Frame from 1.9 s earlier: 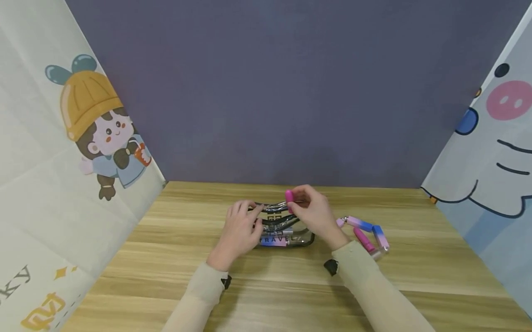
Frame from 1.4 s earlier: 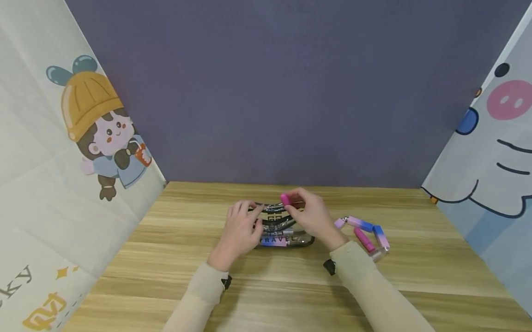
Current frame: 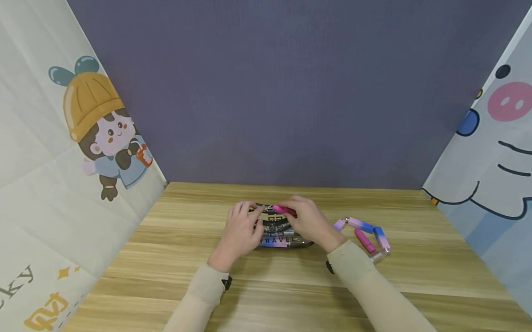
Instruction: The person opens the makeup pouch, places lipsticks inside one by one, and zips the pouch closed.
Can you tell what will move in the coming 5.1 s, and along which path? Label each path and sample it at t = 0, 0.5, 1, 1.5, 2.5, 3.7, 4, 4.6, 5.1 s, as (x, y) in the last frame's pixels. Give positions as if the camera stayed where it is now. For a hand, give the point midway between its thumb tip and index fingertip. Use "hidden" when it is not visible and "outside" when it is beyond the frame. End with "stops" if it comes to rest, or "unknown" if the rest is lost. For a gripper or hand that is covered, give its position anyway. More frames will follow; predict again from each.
magenta lipstick tube: (284, 210) (284, 210) (295, 238) stops
right hand: (283, 212) (283, 212) (283, 211) (287, 213) (307, 216) (342, 222) (348, 224) (355, 232) (359, 238)

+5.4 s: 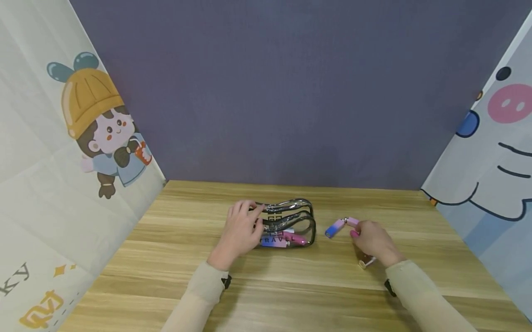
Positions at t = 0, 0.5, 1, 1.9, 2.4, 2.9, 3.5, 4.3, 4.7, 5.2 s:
magenta lipstick tube: (357, 236) (355, 236) (349, 232) (334, 222) (330, 217) (325, 213) (320, 205) (311, 200) (307, 199) (300, 198)
right hand: (358, 241) (354, 242) (347, 235) (334, 221) (330, 215) (325, 208) (320, 201) (311, 196) (307, 195) (300, 194)

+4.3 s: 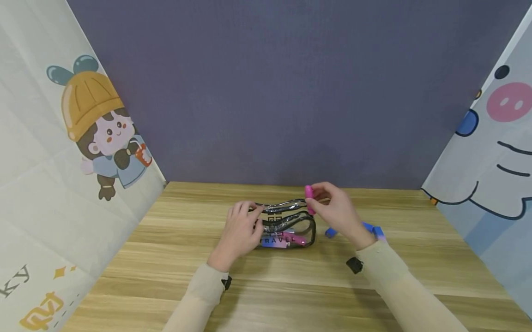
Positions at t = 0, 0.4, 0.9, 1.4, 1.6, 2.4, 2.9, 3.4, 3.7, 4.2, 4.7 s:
magenta lipstick tube: (310, 200) (306, 199) (299, 198) (294, 201) (294, 201) (290, 204) (287, 206) (286, 208) (285, 209) (296, 233) (296, 233)
right hand: (311, 196) (306, 195) (300, 195) (295, 198) (295, 199) (289, 204) (285, 208) (286, 211) stops

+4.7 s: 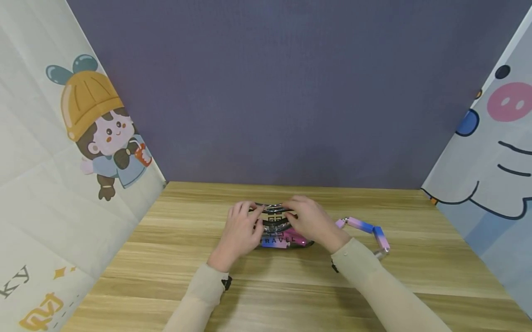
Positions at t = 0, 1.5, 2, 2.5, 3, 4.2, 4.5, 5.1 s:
blue and pink gradient lipstick: (340, 224) (340, 224) (340, 224) (340, 224) (340, 224) (334, 231) (333, 232) (329, 233)
right hand: (285, 212) (316, 210) (324, 209) (330, 213) (333, 218) (334, 232) (331, 235) (328, 237)

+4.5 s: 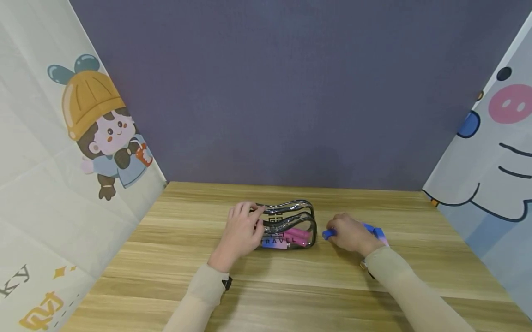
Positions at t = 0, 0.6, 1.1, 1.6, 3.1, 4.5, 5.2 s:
blue and pink gradient lipstick: (332, 232) (328, 234) (327, 231) (325, 226) (319, 201) (304, 192) (297, 194)
right hand: (331, 237) (328, 238) (327, 236) (326, 230) (318, 203) (305, 192) (298, 193)

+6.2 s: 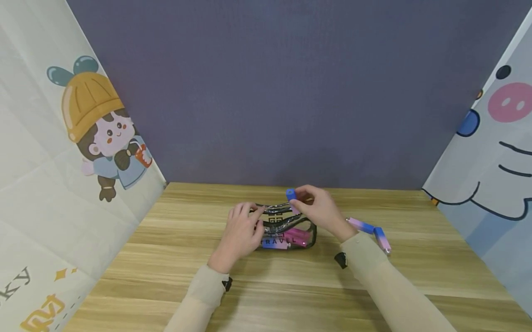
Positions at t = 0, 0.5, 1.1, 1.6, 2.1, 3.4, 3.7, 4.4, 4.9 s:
blue and pink gradient lipstick: (293, 201) (291, 203) (289, 207) (289, 208) (284, 235) stops
right hand: (294, 199) (292, 203) (290, 209) (288, 211) (289, 210) (307, 208) (313, 208) (331, 212) (343, 216)

